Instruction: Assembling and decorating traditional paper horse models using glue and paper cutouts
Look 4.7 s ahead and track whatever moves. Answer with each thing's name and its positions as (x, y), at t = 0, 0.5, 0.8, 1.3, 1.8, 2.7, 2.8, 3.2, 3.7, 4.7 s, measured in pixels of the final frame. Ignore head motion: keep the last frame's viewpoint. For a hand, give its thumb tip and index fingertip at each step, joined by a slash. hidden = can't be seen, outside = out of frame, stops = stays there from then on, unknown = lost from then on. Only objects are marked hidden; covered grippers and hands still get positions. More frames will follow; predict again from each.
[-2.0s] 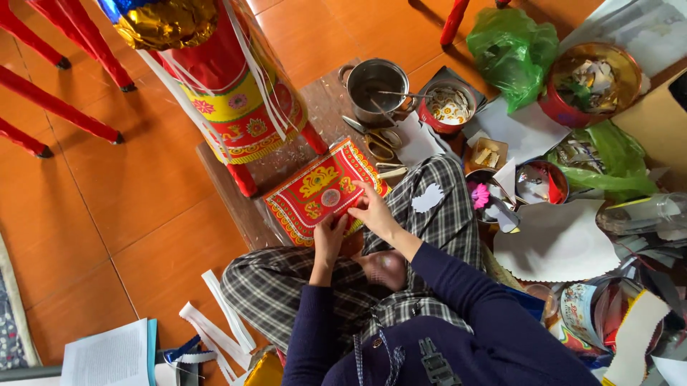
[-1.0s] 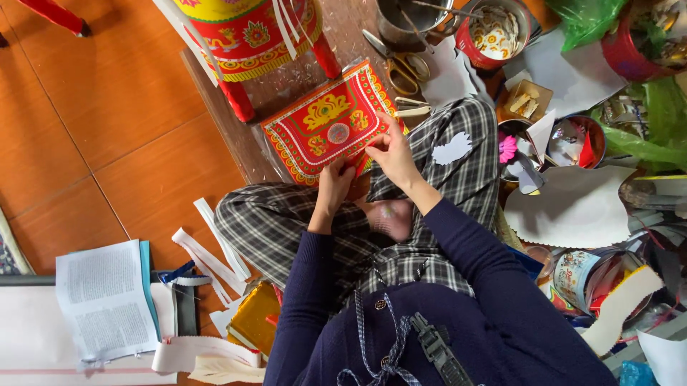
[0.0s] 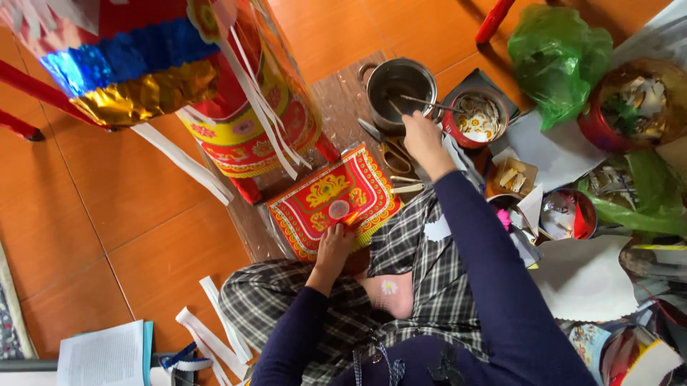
red paper horse ear: (350, 220) (331, 210) (317, 208) (297, 215) (291, 217) (304, 217) (305, 215) (303, 214) (305, 198) outside
red paper horse ear: (352, 219) (333, 210) (320, 208) (306, 214) (300, 216) (312, 213) (313, 211) (309, 211) (316, 190) hidden
thin glue stick: (397, 109) (388, 115) (387, 132) (352, 230) (343, 235) (354, 231) (351, 229) (401, 116) (399, 133) (399, 133)
left hand: (348, 240)/(349, 237) (342, 231)/(338, 230) (336, 223)/(334, 219) (308, 219)/(315, 219) (302, 220)/(311, 215) (307, 226)/(315, 232) (310, 223)/(319, 230) (319, 225)/(324, 225) (327, 218)/(329, 219) outside
right hand: (410, 133)/(405, 124) (407, 144)/(402, 133) (406, 156)/(396, 144) (388, 243)/(377, 239) (388, 249)/(379, 242) (387, 237)/(382, 234) (386, 238)/(381, 233) (423, 132)/(420, 131) (331, 222)/(310, 212) outside

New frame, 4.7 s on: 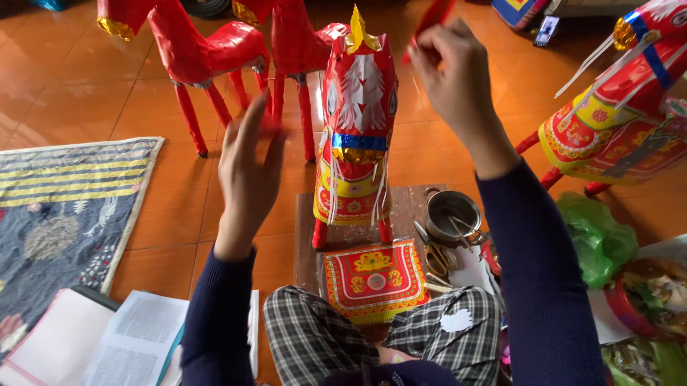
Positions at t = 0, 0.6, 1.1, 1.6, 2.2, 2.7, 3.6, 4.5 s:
red paper horse ear: (268, 124) (328, 27) (331, 30) (335, 32) (326, 30) (320, 28) hidden hidden
red paper horse ear: (430, 21) (405, 19) (401, 38) (394, 38) (391, 39) (393, 37) (394, 32) (400, 20)
left hand: (279, 132)/(261, 100) (329, 40)/outside (336, 49)/(349, 18) (322, 50)/(342, 10) (326, 65)/(350, 15) (339, 53)/(351, 22) (348, 59)/(328, 14) (379, 31)/outside
right hand: (412, 46)/(418, 56) (397, 54)/(395, 62) (389, 78)/(380, 42) (402, 84)/(379, 42) (400, 81)/(382, 45) (398, 80)/(378, 55) (391, 70)/(391, 70) (396, 75)/(376, 56)

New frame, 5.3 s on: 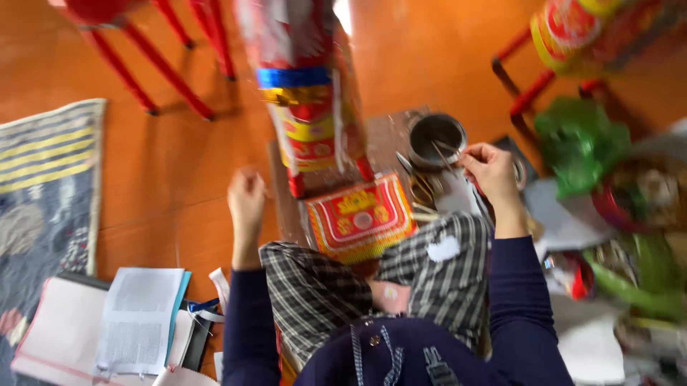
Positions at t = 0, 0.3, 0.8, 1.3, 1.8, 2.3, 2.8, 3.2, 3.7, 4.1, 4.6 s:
pink paper flower: hidden hidden (502, 267) (500, 267) (505, 261) (471, 239) (408, 247) (414, 260) (460, 232) (405, 247) (373, 255)
bright pink paper flower: hidden hidden hidden hidden hidden (464, 244) (403, 251) (406, 269) (455, 315) stops
left hand: (257, 176)/(259, 176) (345, 247)/(345, 243) (365, 254)/(365, 249) (374, 254)/(375, 248) (374, 257)/(375, 251) (408, 258)/(411, 253) (408, 247)/(412, 245) (417, 266)/(415, 259) (446, 298)/(450, 281) (396, 252)/(400, 251) (362, 255)/(367, 246)
right hand: (459, 156)/(460, 155) (496, 229)/(493, 230) (514, 273)/(514, 269) (518, 276)/(521, 278) (510, 265)/(513, 267) (488, 237)/(490, 235) (406, 256)/(413, 246) (424, 259)/(419, 259) (473, 232)/(467, 232) (420, 245)/(411, 241) (444, 175)/(446, 155)

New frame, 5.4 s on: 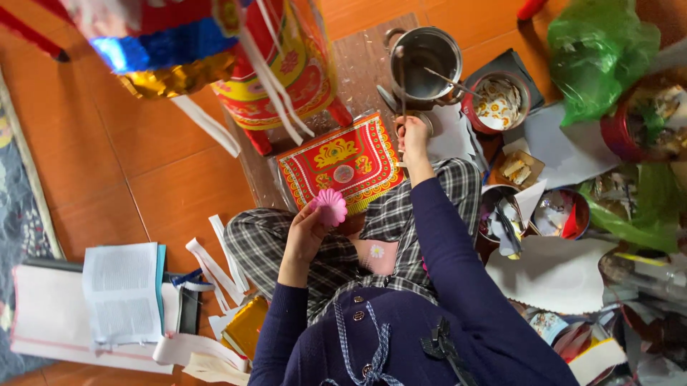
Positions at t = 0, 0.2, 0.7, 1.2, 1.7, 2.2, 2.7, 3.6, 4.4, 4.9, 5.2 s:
thin glue stick: (403, 86) (400, 85) (346, 205) (346, 210) (362, 202) (405, 146) (445, 94) stops
pink paper flower: (330, 207) (325, 201) (317, 187) (319, 190) (329, 192) (314, 187) (308, 195) (329, 201) (332, 206) stops
left hand: (320, 209)/(323, 198) (313, 203)/(316, 194) (304, 192)/(307, 185) (307, 193)/(310, 184) (315, 193)/(319, 187) (302, 191)/(305, 186) (300, 200)/(296, 199) (317, 199)/(322, 194) (319, 203)/(323, 200) stops
right hand: (408, 121)/(398, 120) (412, 112)/(406, 106) (386, 229)/(369, 220) (384, 232)/(365, 223) (389, 223)/(371, 211) (423, 192)/(409, 176) (519, 126)/(514, 122) (496, 199)/(491, 206) (483, 212)/(482, 211) (485, 215)/(487, 219) (490, 214)/(492, 217)

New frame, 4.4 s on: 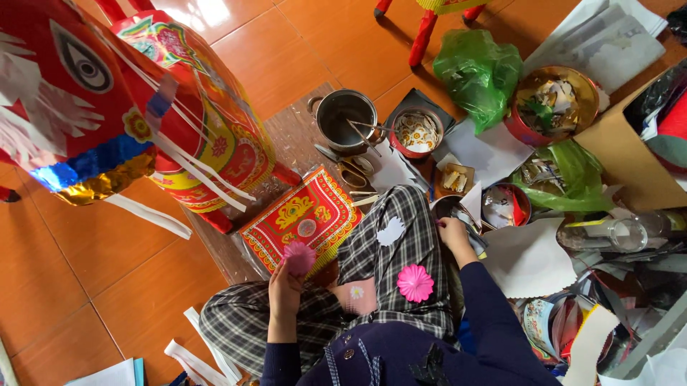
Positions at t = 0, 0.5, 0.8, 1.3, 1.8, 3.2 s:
pink paper flower: (298, 258) (299, 260) (301, 259) (305, 260) (306, 259) (328, 251)
small lilac paper flower: hidden hidden hidden hidden (452, 207) (343, 223)
left hand: (285, 259)/(288, 255) (286, 262)/(288, 258) (288, 262)/(291, 257) (292, 260)/(296, 256) (292, 259)/(296, 255) (316, 250)/(326, 243)
right hand: (439, 223)/(438, 222) (440, 225)/(443, 228) (441, 222)/(444, 225) (442, 225)/(441, 230) (452, 203)/(455, 206) (342, 227)/(346, 222)

